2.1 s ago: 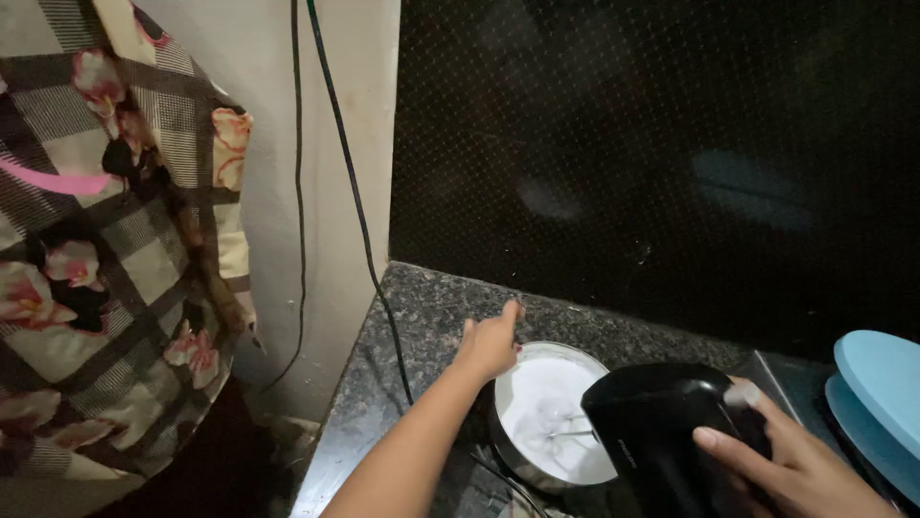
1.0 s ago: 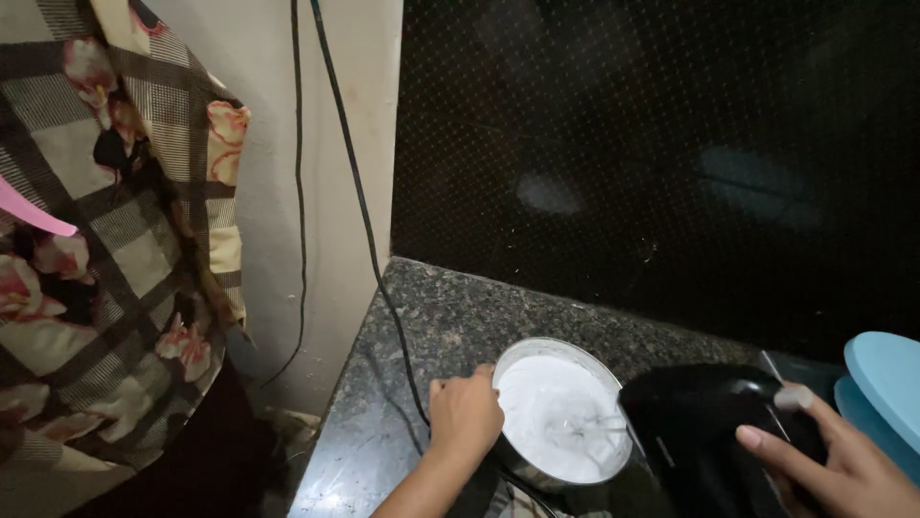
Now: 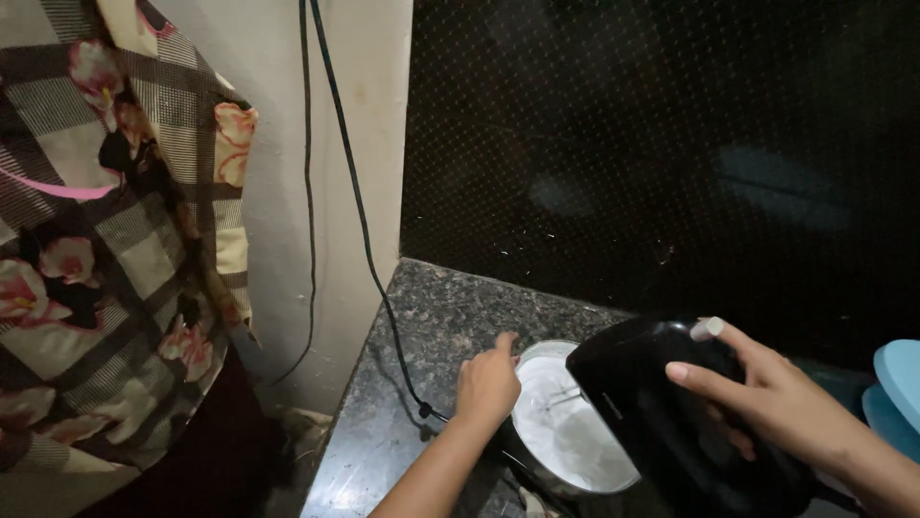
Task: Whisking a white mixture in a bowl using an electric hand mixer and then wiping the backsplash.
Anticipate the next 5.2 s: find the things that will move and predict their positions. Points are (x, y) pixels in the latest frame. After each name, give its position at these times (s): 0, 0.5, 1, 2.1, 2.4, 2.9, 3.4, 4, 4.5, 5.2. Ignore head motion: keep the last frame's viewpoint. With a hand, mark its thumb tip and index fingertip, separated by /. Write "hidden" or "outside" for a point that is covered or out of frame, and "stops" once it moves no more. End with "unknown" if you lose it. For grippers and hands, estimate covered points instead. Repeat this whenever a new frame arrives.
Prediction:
black electric hand mixer: (681, 416) (712, 424) (729, 418) (690, 421) (719, 432) (736, 430) (702, 403) (705, 410) (706, 416) (735, 440)
left hand: (512, 358)/(511, 339) (514, 354)/(497, 333) (505, 377)/(512, 348) (506, 393)/(518, 362) (501, 398)/(516, 362) (519, 419)/(509, 382) (525, 427)/(514, 389) (740, 483)/(668, 376) (808, 436)/(781, 365) (732, 323)/(773, 354)
right hand: (668, 366)/(692, 355) (707, 386)/(722, 364) (726, 362)/(737, 357) (676, 350)/(696, 381) (690, 365)/(710, 379) (726, 368)/(734, 374) (692, 329)/(702, 354) (694, 325)/(694, 348) (770, 311)/(719, 325) (696, 500)/(712, 476)

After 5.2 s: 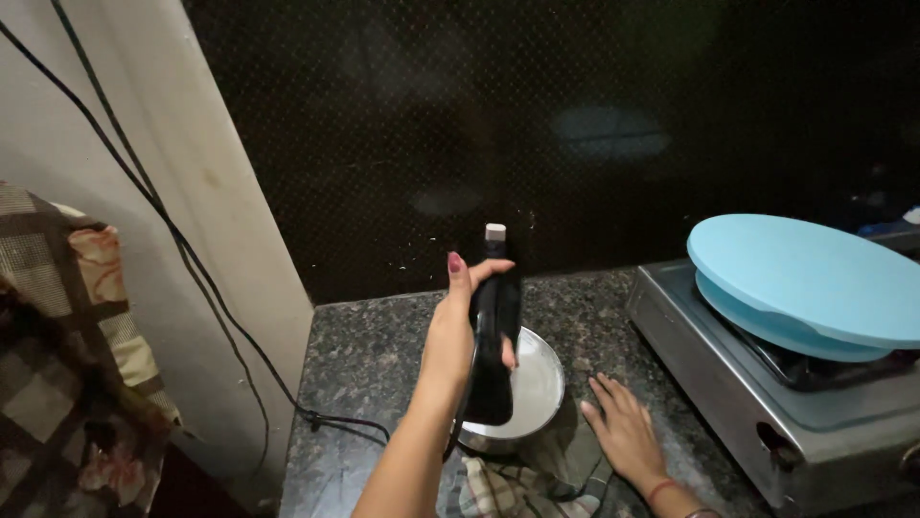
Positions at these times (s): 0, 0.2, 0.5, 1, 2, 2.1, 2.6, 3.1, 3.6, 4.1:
black electric hand mixer: (492, 342) (492, 359) (491, 344) (479, 353) (509, 339) (521, 340) (541, 364) (516, 378) (493, 358) (500, 339)
left hand: (443, 259)/(513, 268) (439, 287)/(513, 295) (436, 266)/(506, 272) (412, 282)/(491, 285) (454, 263)/(522, 271) (467, 263)/(534, 275) (494, 297)/(557, 304) (455, 312)/(528, 318) (428, 293)/(494, 295) (444, 268)/(504, 276)

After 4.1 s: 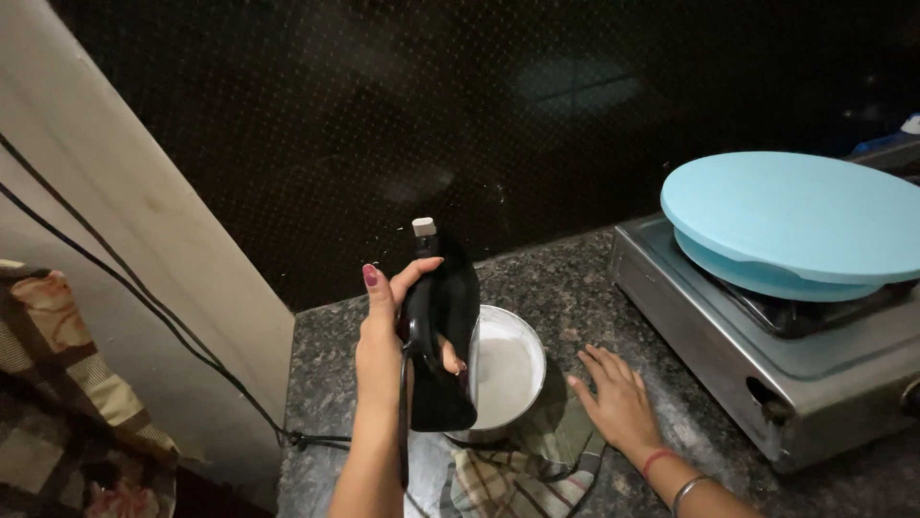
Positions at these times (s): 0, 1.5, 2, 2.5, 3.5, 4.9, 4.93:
black electric hand mixer: (440, 334) (484, 335) (474, 346) (465, 357) (425, 365) (457, 335) (459, 336)
left hand: (362, 271)/(441, 264) (426, 261)/(496, 259) (411, 284)/(480, 277) (393, 305)/(470, 292) (349, 323)/(425, 301) (399, 273)/(461, 267) (400, 274)/(462, 267)

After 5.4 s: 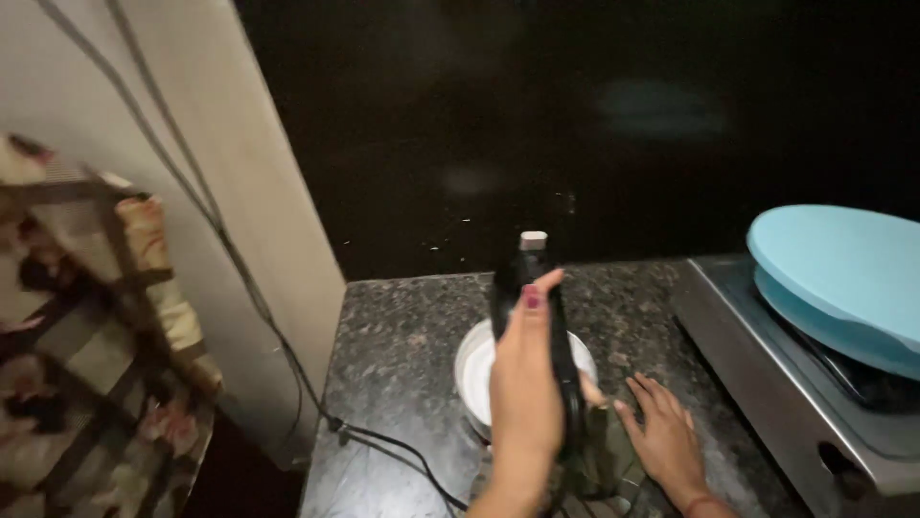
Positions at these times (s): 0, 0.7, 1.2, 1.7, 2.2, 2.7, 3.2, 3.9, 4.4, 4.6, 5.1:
black electric hand mixer: (543, 353) (526, 353) (575, 336) (561, 330) (542, 327) (535, 325) (536, 327) (560, 331) (559, 332) (561, 335) (576, 339)
left hand: (524, 294)/(558, 276) (617, 324)/(537, 280) (469, 331)/(454, 304) (429, 391)/(419, 362) stops
right hand: (617, 404)/(634, 380) (585, 245)/(569, 272) (537, 265)/(558, 304) (524, 270)/(559, 294) (502, 265)/(539, 289) (493, 260)/(528, 286) (499, 262)/(534, 291) (523, 268)/(559, 291) (523, 270)/(558, 292) (524, 272)/(561, 298) (541, 279)/(581, 300)

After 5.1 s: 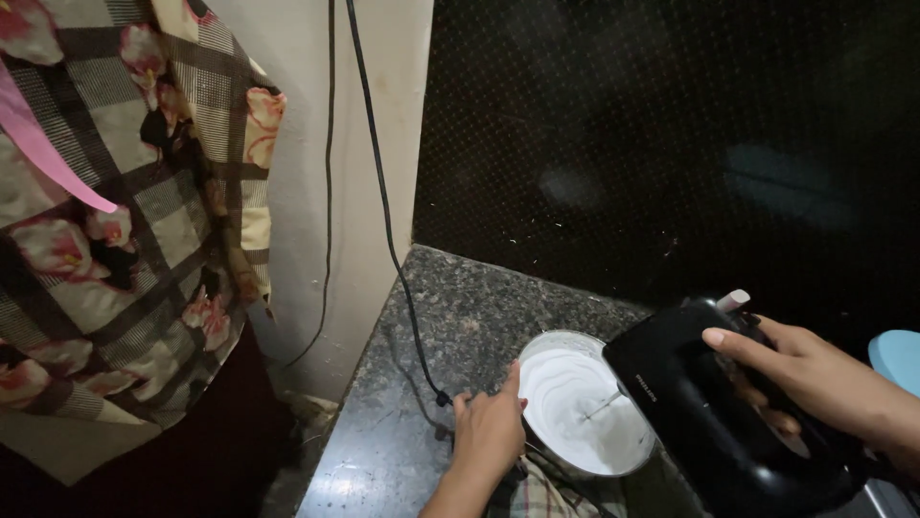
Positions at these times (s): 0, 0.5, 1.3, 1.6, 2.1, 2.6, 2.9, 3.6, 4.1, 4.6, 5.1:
black electric hand mixer: (727, 411) (741, 422) (742, 424) (742, 425) (740, 421) (718, 410) (723, 414) (734, 423) stops
right hand: (708, 335)/(742, 372) (728, 354)/(755, 381) (726, 355)/(756, 387) (731, 359)/(756, 388) (724, 352)/(751, 384) (706, 338)/(729, 374) (708, 340)/(736, 383) (719, 352)/(752, 387) (730, 360)/(754, 388) (724, 356)/(755, 389) (727, 353)/(752, 384)

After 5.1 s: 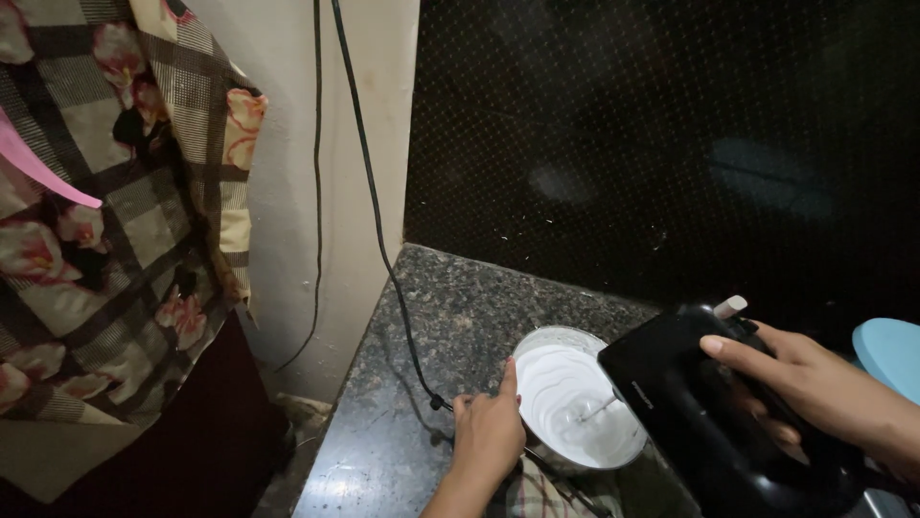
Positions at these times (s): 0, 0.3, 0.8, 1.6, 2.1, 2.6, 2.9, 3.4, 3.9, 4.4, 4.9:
black electric hand mixer: (726, 413) (701, 402) (670, 377) (685, 405) (692, 411) (703, 416) (707, 418) (712, 422) (722, 426) (732, 427) (732, 425)
right hand: (714, 345)/(740, 376) (681, 326)/(709, 364) (651, 305)/(672, 344) (661, 327)/(690, 367) (670, 333)/(698, 371) (680, 342)/(714, 377) (688, 345)/(717, 380) (697, 350)/(727, 383) (704, 354)/(740, 390) (712, 357)/(749, 392) (718, 358)/(743, 386)

